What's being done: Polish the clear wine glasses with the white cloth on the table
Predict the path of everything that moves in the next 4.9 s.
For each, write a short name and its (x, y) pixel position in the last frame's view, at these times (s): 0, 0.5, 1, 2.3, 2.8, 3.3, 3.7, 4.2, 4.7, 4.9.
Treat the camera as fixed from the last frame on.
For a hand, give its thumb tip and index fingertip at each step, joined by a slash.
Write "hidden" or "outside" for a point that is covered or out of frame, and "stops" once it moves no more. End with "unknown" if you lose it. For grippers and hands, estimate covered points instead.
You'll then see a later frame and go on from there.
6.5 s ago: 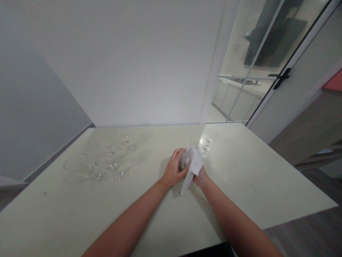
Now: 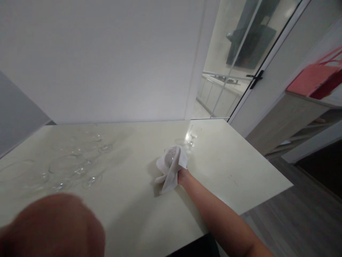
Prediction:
white cloth: hidden (177, 169) (182, 157) hidden (183, 161) (181, 159) (180, 158) (174, 157) (177, 160) (180, 159)
clear wine glass: hidden (176, 153) (172, 154) (183, 152) (180, 152) (182, 154) (174, 151) (165, 150) (171, 154) (174, 153)

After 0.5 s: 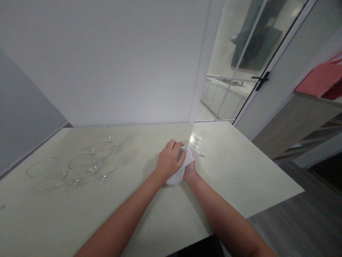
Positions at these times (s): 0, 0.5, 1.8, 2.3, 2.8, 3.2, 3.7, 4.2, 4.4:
white cloth: (182, 170) (186, 158) hidden (187, 162) (185, 160) (184, 158) (178, 157) (181, 161) (184, 160)
clear wine glass: (181, 154) (177, 155) (187, 153) (184, 153) (186, 154) (178, 152) (170, 151) (175, 155) (178, 154)
left hand: (185, 151)/(184, 146) (180, 160)/(179, 148) (181, 160)/(184, 147) (183, 161)/(181, 145) (184, 166)/(182, 147) (177, 160)/(178, 145) (170, 151)/(167, 145) (180, 161)/(182, 147) (183, 164)/(181, 146)

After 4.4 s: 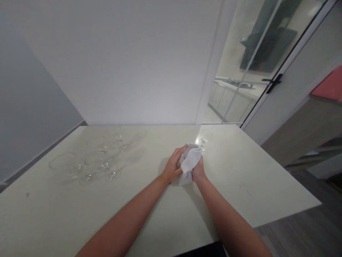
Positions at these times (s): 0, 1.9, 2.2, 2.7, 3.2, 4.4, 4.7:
white cloth: (190, 161) (184, 161) (183, 163) (182, 164) (184, 164) (186, 165) (189, 163)
clear wine glass: (185, 155) (175, 153) (175, 153) (174, 153) (175, 154) (176, 154) (177, 154)
left hand: (189, 165)/(188, 148) (180, 156)/(183, 145) (181, 157)/(184, 147) (181, 156)/(184, 146) (182, 158)/(185, 148) (182, 159)/(186, 148) (183, 160)/(188, 147)
right hand: (190, 152)/(188, 150) (183, 160)/(183, 153) (182, 161)/(182, 156) (181, 163)/(181, 153) (181, 162)/(179, 157) (182, 160)/(180, 157) (185, 157)/(184, 156)

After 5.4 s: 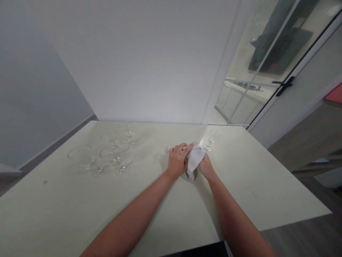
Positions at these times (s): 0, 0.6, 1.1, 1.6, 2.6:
white cloth: (194, 160) (195, 159) (208, 151) (190, 164) hidden
left hand: (187, 159)/(192, 145) (189, 159)/(193, 145) (195, 159)/(188, 143) (186, 156)/(184, 143) (183, 148)/(184, 152)
right hand: (192, 156)/(190, 155) (191, 155)/(189, 153) (207, 149)/(204, 147) (183, 159)/(180, 153) unknown

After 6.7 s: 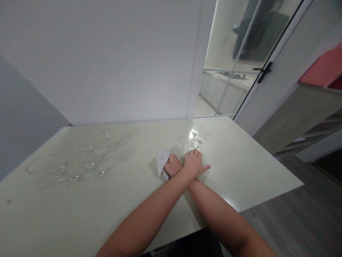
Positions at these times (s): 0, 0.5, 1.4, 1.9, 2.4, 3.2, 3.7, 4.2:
white cloth: (162, 162) (164, 164) (167, 166) (168, 162) (175, 164) (178, 154) (180, 158) hidden
clear wine glass: (106, 138) (106, 138) (103, 142) (131, 126) (166, 152) (168, 155) stops
left hand: (211, 164)/(200, 152) (211, 166)/(200, 152) (114, 134)/(104, 125) (138, 130)/(132, 116) (172, 154)/(166, 147) (172, 162)/(165, 147) (174, 161)/(170, 145) (173, 164)/(170, 146)

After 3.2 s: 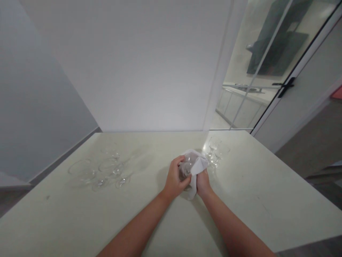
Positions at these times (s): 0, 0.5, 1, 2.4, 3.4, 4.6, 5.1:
white cloth: (197, 168) (198, 172) hidden (194, 174) (194, 175) hidden (190, 173)
clear wine glass: (186, 168) (189, 169) (187, 170) (184, 172) (184, 172) (188, 168) (190, 161)

